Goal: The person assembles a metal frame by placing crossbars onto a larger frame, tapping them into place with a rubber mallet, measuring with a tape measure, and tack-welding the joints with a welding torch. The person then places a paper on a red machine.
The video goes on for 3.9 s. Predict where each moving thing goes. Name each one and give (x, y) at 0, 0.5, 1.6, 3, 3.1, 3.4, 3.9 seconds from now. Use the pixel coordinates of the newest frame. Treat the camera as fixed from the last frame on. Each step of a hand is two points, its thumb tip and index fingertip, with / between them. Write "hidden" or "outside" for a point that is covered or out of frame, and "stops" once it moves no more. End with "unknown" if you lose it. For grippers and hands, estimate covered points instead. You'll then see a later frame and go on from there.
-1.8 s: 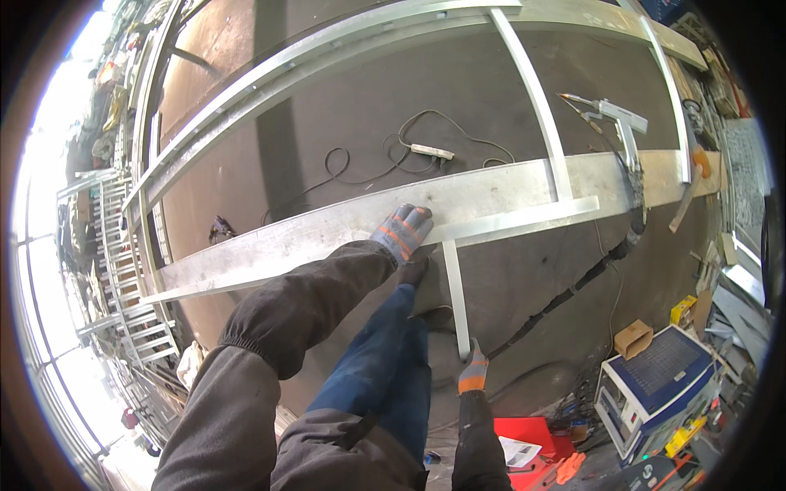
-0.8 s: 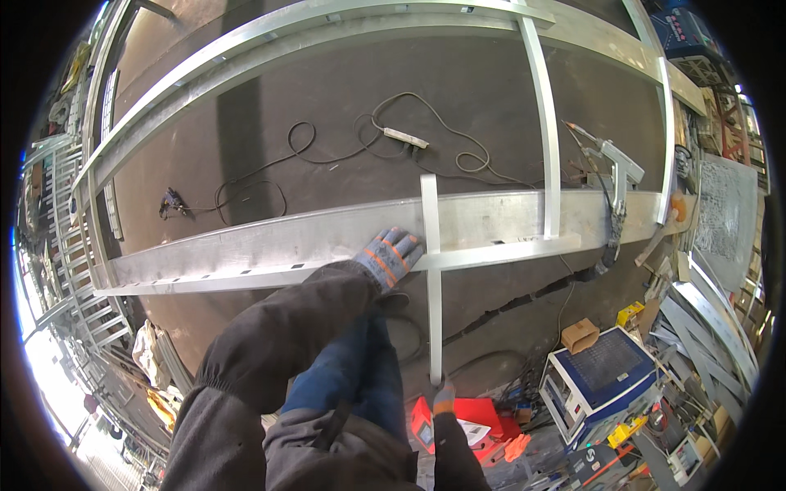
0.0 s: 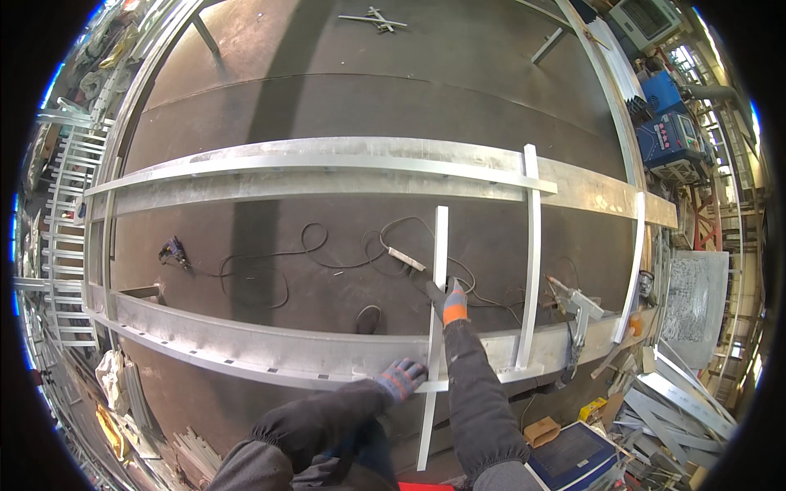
short square metal crossbar: (436, 338) (435, 319) (438, 302) (423, 219) stops
long slotted metal rail: (289, 378) (291, 379) (295, 381) (342, 379) stops
long slotted metal rail: (307, 160) (307, 160) (307, 160) (359, 160) stops
left hand: (408, 391)/(425, 375) (413, 393)/(425, 381) (408, 397)/(420, 381) (445, 193)/(420, 185) stops
right hand: (433, 284)/(447, 283) (440, 284)/(446, 272) (433, 260)/(444, 254) (421, 229)/(418, 237) stops

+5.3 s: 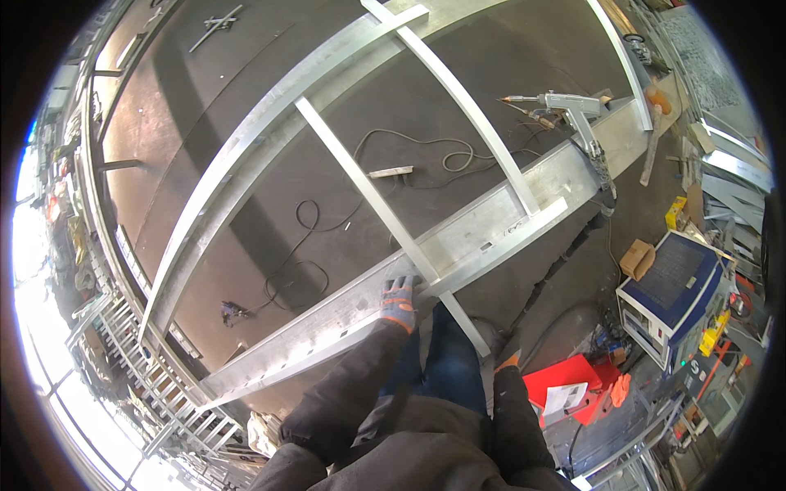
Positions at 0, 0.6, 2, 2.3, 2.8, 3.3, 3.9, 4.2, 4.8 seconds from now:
orange rubber mallet with wooden handle: (657, 123) (657, 123) (657, 123) (650, 120) (678, 246) (509, 427) (490, 398) (495, 406) (490, 383)
long slotted metal rail: (375, 329) (369, 329) (392, 307) (406, 297) (364, 324) (392, 304) (376, 307) (364, 322) (364, 322)
left hand: (425, 298)/(416, 282) (351, 208)/(334, 187) (394, 283)/(389, 259) (416, 296)/(413, 268) (420, 274)/(414, 251) (422, 278)/(427, 244) (439, 269)/(435, 251) (385, 218)/(379, 193) (307, 92)/(284, 85)
right hand: (516, 324)/(506, 323) (486, 322)/(479, 319) (617, 223)/(618, 222) (641, 171)/(634, 174) (617, 271)/(613, 275) (494, 398)/(488, 405) (482, 389)/(479, 394) (489, 397)/(486, 406) (478, 408)/(475, 407)

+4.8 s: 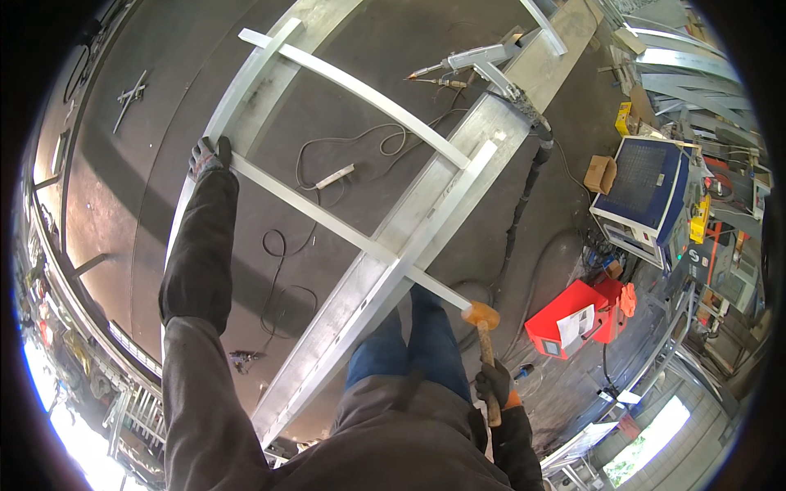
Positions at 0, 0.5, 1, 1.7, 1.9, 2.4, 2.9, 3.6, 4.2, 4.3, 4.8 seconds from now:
short square metal crossbar: (348, 233) (348, 233) (348, 233) (348, 233) (348, 233) (348, 233) (324, 216) (315, 212) (333, 236) stops
orange rubber mallet with wooden handle: (485, 341) (487, 341) (484, 340) (503, 361) (498, 361) (500, 354) (506, 358) (472, 329) (517, 365) (488, 358) (471, 354)
long slotted metal rail: (356, 325) (356, 325) (356, 325) (356, 325) (356, 325) (356, 325) (353, 311) (342, 316) (374, 325) (371, 327) (362, 325)
long slotted metal rail: (179, 215) (179, 214) (179, 216) (175, 221) (174, 224) (184, 232) stops
left hand: (229, 138)/(207, 138) (229, 139)/(204, 139) (228, 140)/(204, 142) (232, 141)/(197, 138) (232, 140)/(196, 138) (321, 215)/(310, 193) (387, 274)/(380, 233) (382, 269)/(370, 227) (396, 295)/(394, 260) (395, 294)/(394, 258) (387, 290)/(389, 256)
right hand: (490, 365)/(487, 365) (486, 367)/(486, 366) (480, 364)/(480, 364) (504, 367)/(502, 377) (493, 366)/(492, 375) (488, 355)/(487, 362) (483, 345)/(479, 348) (457, 334)/(451, 334) (487, 353)/(482, 358) (470, 354)/(466, 357) (458, 355)/(451, 355)

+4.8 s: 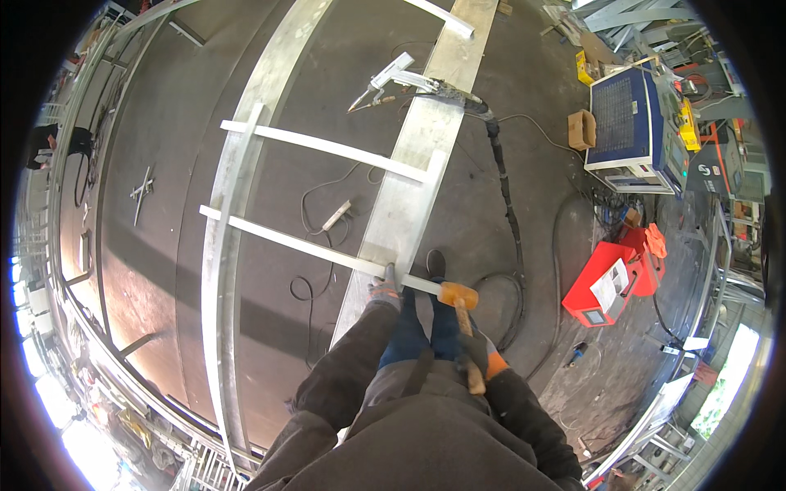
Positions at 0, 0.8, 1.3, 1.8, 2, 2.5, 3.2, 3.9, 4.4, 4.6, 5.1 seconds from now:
short square metal crossbar: (322, 252) (303, 259) (303, 259) (303, 259) (303, 259) (317, 256) (314, 254) (310, 251) (290, 249) stops
orange rubber mallet with wooden handle: (464, 319) (424, 224) (401, 239) (442, 239) (490, 259) (497, 292) (465, 324) (516, 238) (482, 22) (473, 17) (473, 27)
long slotted metal rail: (381, 331) (361, 392) (363, 385) (370, 365) (366, 359) (376, 341) (367, 343) (373, 351) (359, 364) stops
left hand: (395, 294)/(389, 264) (376, 371)/(357, 365) (362, 357)/(359, 353) (372, 365)/(361, 356) (391, 327)/(373, 307) (397, 286)/(391, 265) (392, 278)/(386, 257) (389, 281)/(381, 259) (434, 348)/(418, 350) (472, 355)/(464, 359) (433, 418)/(423, 419)
right hand: (471, 334)/(467, 337) (461, 236)/(460, 205) (410, 249)/(408, 227) (477, 249)/(481, 248) (509, 260)/(514, 266) (508, 285)/(509, 290) (491, 297)/(486, 310) (525, 232)/(524, 239) (480, 57)/(484, 62) (461, 49)/(463, 55) (442, 105)/(441, 107)

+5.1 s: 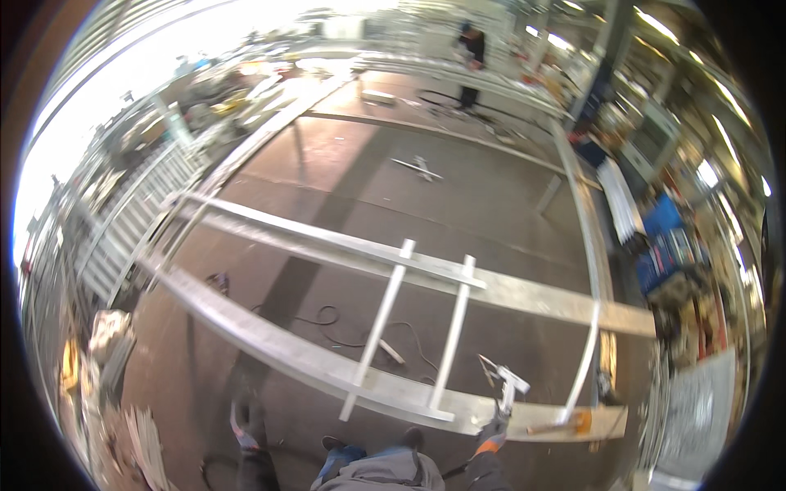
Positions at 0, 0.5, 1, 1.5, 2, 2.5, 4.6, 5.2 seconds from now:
blue and yellow tape measure: (174, 204) (174, 204) (174, 204) (174, 204) (174, 204) (180, 208) (263, 451) (344, 448)
long slotted metal rail: (276, 362) (276, 362) (276, 362) (276, 362) (276, 362) (276, 362) (276, 362) (295, 370)
right hand: (492, 421)/(491, 421) (312, 393)/(312, 395) (188, 330)/(190, 333) (162, 305)/(164, 308) (158, 277)/(160, 279) (178, 215)/(186, 203) (265, 453)/(270, 451) (339, 443)/(347, 440)

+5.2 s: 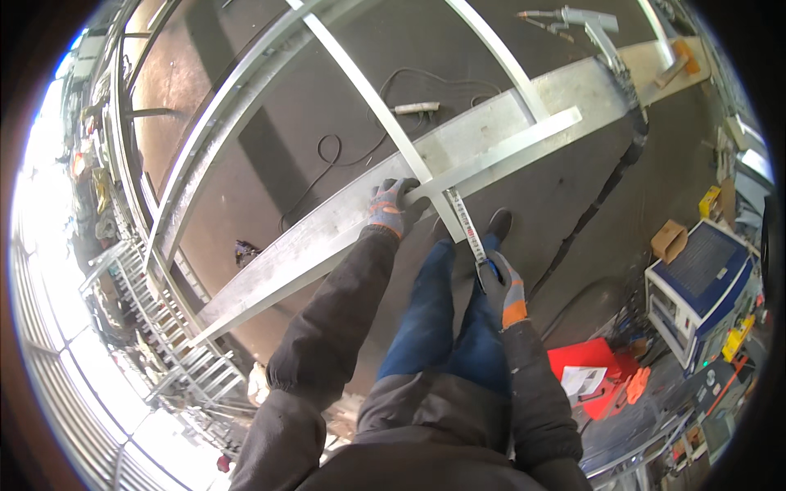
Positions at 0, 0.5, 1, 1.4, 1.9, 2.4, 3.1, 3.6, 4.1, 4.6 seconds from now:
short square metal crossbar: (384, 117) (384, 117) (384, 117) (384, 117) (372, 100) (372, 103) (375, 111) stops
blue and yellow tape measure: (494, 273) (487, 274) (485, 273) (486, 274) (615, 103) (545, 214) (463, 258) (466, 263) (459, 288) (451, 320)
long slotted metal rail: (356, 239) (342, 246) (337, 246) (345, 243) (346, 242) (346, 248) (354, 242) (353, 241) (337, 244) (337, 244)
left hand: (426, 204)/(414, 186) (418, 206)/(404, 187) (417, 207)/(406, 188) (417, 207)/(403, 182) (427, 208)/(425, 178) (425, 210)/(424, 181) (423, 204)/(426, 177) (423, 203)/(426, 177) (425, 252)/(423, 226) (447, 295)/(452, 287)
right hand: (482, 268)/(486, 254) (480, 273)/(485, 252) (478, 273)/(485, 252) (478, 274)/(485, 255) (590, 121)/(607, 101) (549, 208)/(548, 205) (477, 267)/(473, 258) (464, 262)/(469, 257) (455, 282)/(467, 267) (449, 322)/(473, 304)

